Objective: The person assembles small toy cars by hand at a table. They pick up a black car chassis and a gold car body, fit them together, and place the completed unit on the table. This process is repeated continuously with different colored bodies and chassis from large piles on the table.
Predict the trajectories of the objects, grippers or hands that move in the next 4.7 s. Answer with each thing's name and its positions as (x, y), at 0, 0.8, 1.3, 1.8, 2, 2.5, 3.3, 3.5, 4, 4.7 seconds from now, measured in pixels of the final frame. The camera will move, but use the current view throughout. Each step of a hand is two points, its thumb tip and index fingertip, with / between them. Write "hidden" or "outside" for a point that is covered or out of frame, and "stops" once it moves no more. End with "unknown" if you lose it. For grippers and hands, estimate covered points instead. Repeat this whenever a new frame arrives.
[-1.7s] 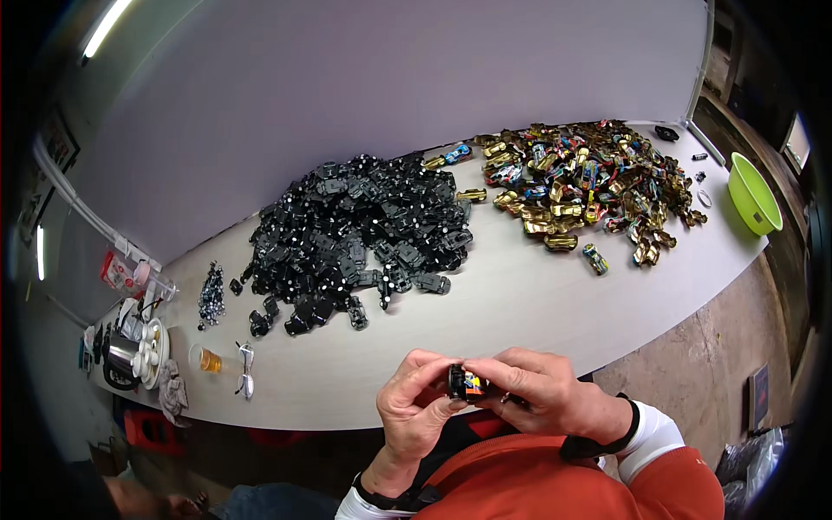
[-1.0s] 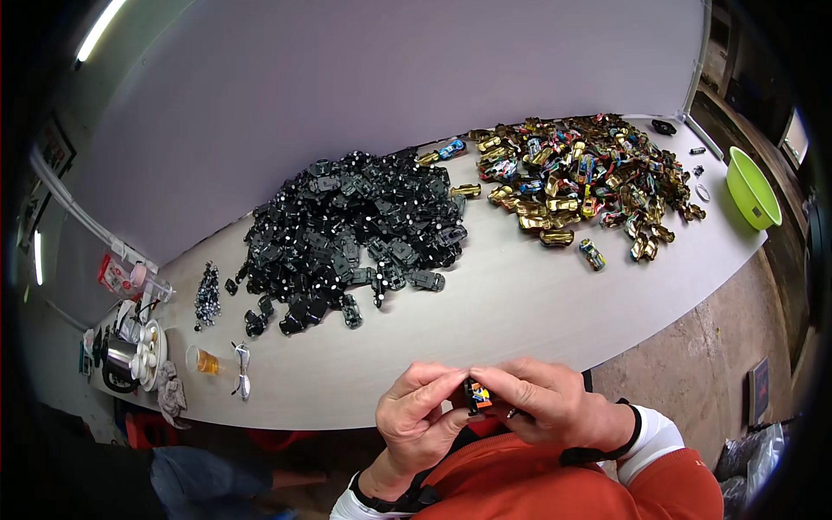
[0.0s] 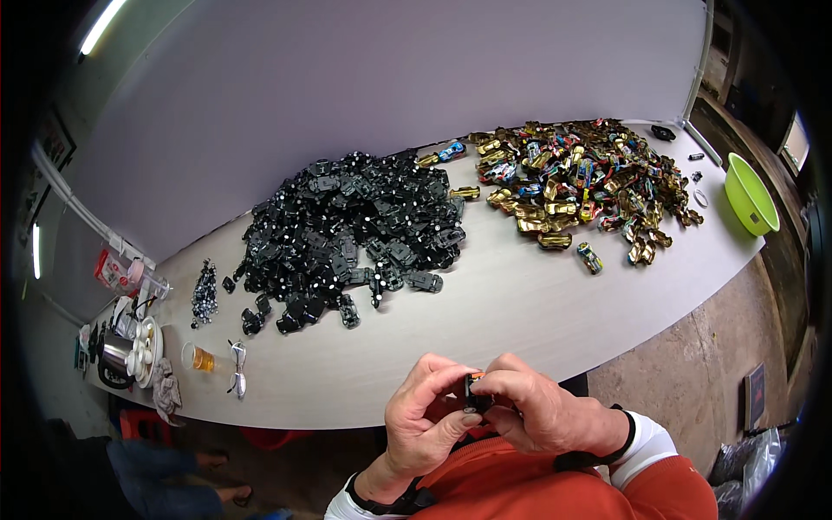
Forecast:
black and orange toy car: (474, 393) (471, 397) (464, 376) (458, 362) (445, 359) (430, 359) (433, 358) (438, 358) (425, 364) (442, 382)
small metal-tipped hand tool: hidden hidden hidden hidden hidden (468, 358) (463, 363) (467, 363) (475, 354) (467, 381)
left hand: (481, 413)/(475, 373) (486, 408)/(468, 375) (470, 380)/(455, 375) (465, 367)/(455, 360) (446, 357)/(444, 351) (422, 351)/(427, 349) (436, 353)/(431, 347) (442, 354)/(435, 348) (433, 360)/(434, 352) (452, 387)/(454, 375)
right hand: (484, 416)/(476, 384) (485, 408)/(477, 387) (474, 381)/(461, 369) (471, 373)/(463, 363) (477, 356)/(474, 350) (474, 361)/(466, 364) (469, 364)/(462, 366) (470, 363)/(463, 366) (476, 358)/(466, 360) (469, 382)/(460, 385)

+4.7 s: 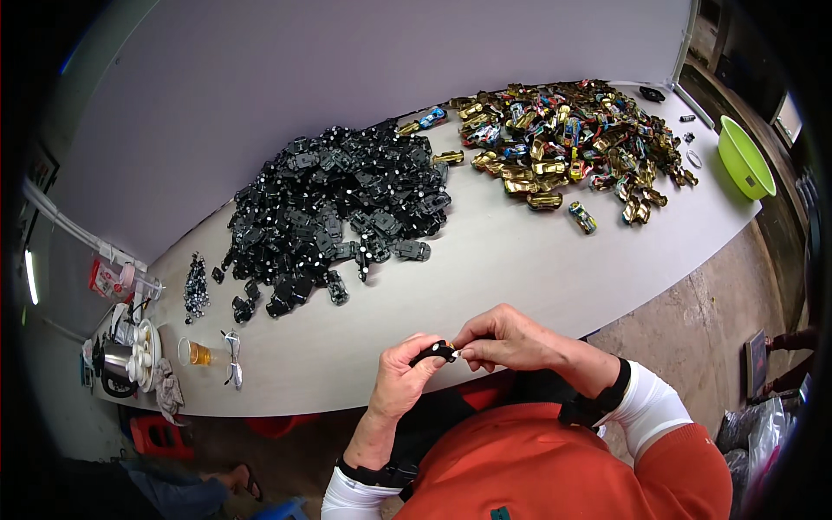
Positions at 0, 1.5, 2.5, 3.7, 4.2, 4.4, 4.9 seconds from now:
small metal-tipped hand tool: (462, 351) (512, 299) hidden (467, 315) (469, 312) (467, 314) hidden
left hand: (446, 358)/(448, 346) (455, 393)/(457, 389) (454, 409)/(450, 396) unknown
right hand: (464, 352)/(455, 356) (517, 298)/(507, 304) (491, 296)/(488, 302) (470, 312)/(465, 310) (471, 312)/(468, 310) (470, 314)/(467, 310) (482, 303)/(478, 298)

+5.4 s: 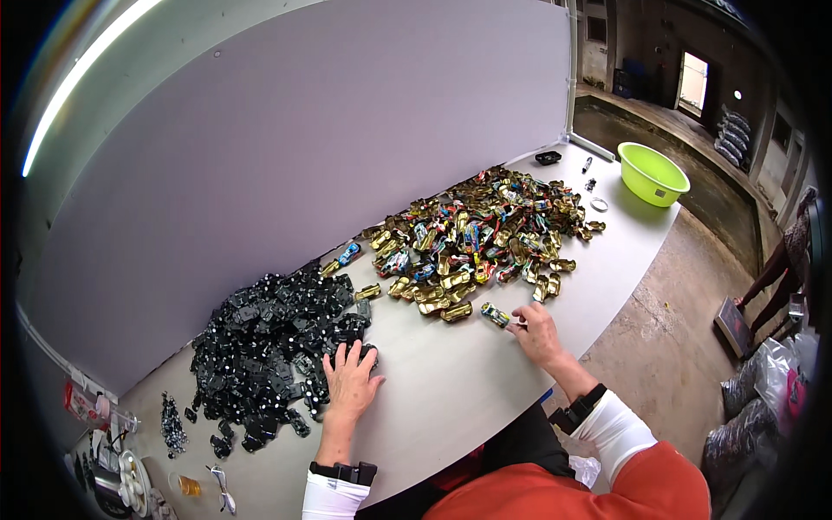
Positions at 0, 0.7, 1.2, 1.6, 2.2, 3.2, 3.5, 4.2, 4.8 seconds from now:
black toy car chassis: (368, 355) (366, 371) (368, 392) (387, 411) (387, 419) (383, 441) (371, 444) (385, 442) (383, 451)
green and gold toy car body: (497, 316) (492, 319) (437, 378) (397, 403) (386, 420) (418, 384) (393, 409) (389, 435) (373, 453)
left hand: (381, 380)/(373, 352) (369, 384)/(365, 382) (369, 393)/(373, 383) (392, 419)/(385, 407) (386, 429)/(376, 413) (379, 447)/(375, 421) (365, 450)/(361, 424) (386, 452)/(374, 421) (395, 462)/(376, 437)
right hand: (507, 329)/(513, 316) (499, 326)/(501, 313) (451, 387)/(442, 380) (408, 404)/(401, 402) (407, 425)/(398, 407) (423, 394)/(440, 380) (410, 415)/(405, 405) (407, 445)/(400, 426) (409, 455)/(373, 438)

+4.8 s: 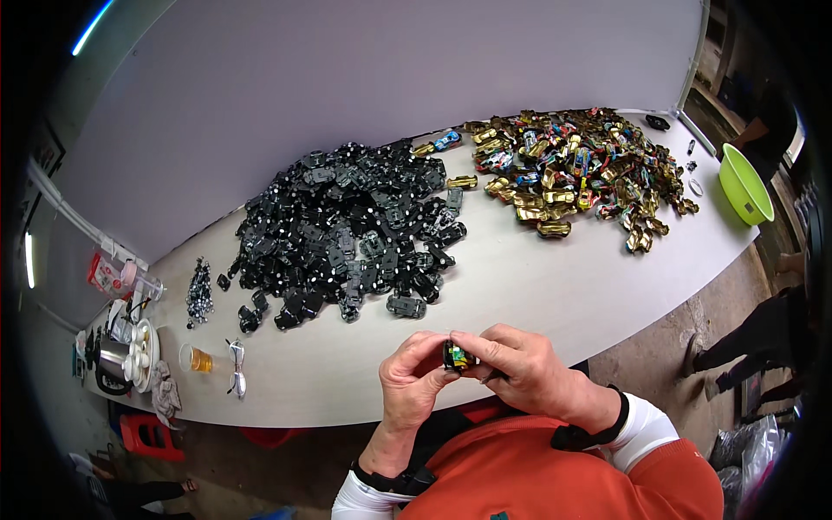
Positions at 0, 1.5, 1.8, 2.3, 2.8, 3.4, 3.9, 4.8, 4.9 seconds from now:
black toy car chassis: (454, 356) (447, 346) (447, 344) (449, 336) (445, 345) (459, 365) (462, 367) hidden hidden
small metal-tipped hand tool: hidden (474, 350) (475, 350) (482, 346) (488, 343) (482, 362) (508, 335) (553, 280) (557, 271)
left hand: (460, 373)/(449, 338) (441, 336)/(445, 334) (443, 336)/(447, 331) (452, 330)/(449, 326) (452, 348)/(458, 343) (465, 369)/(472, 358) (469, 373)/(475, 364) (477, 403)/(473, 394) (482, 408)/(478, 391)
right hand: (477, 369)/(454, 336) (481, 352)/(476, 352) (480, 353)/(480, 354) (477, 336)/(478, 338) (494, 339)/(487, 343) (485, 360)/(479, 361) (483, 362)/(485, 361) (554, 265)/(551, 275) (559, 251)/(556, 261)

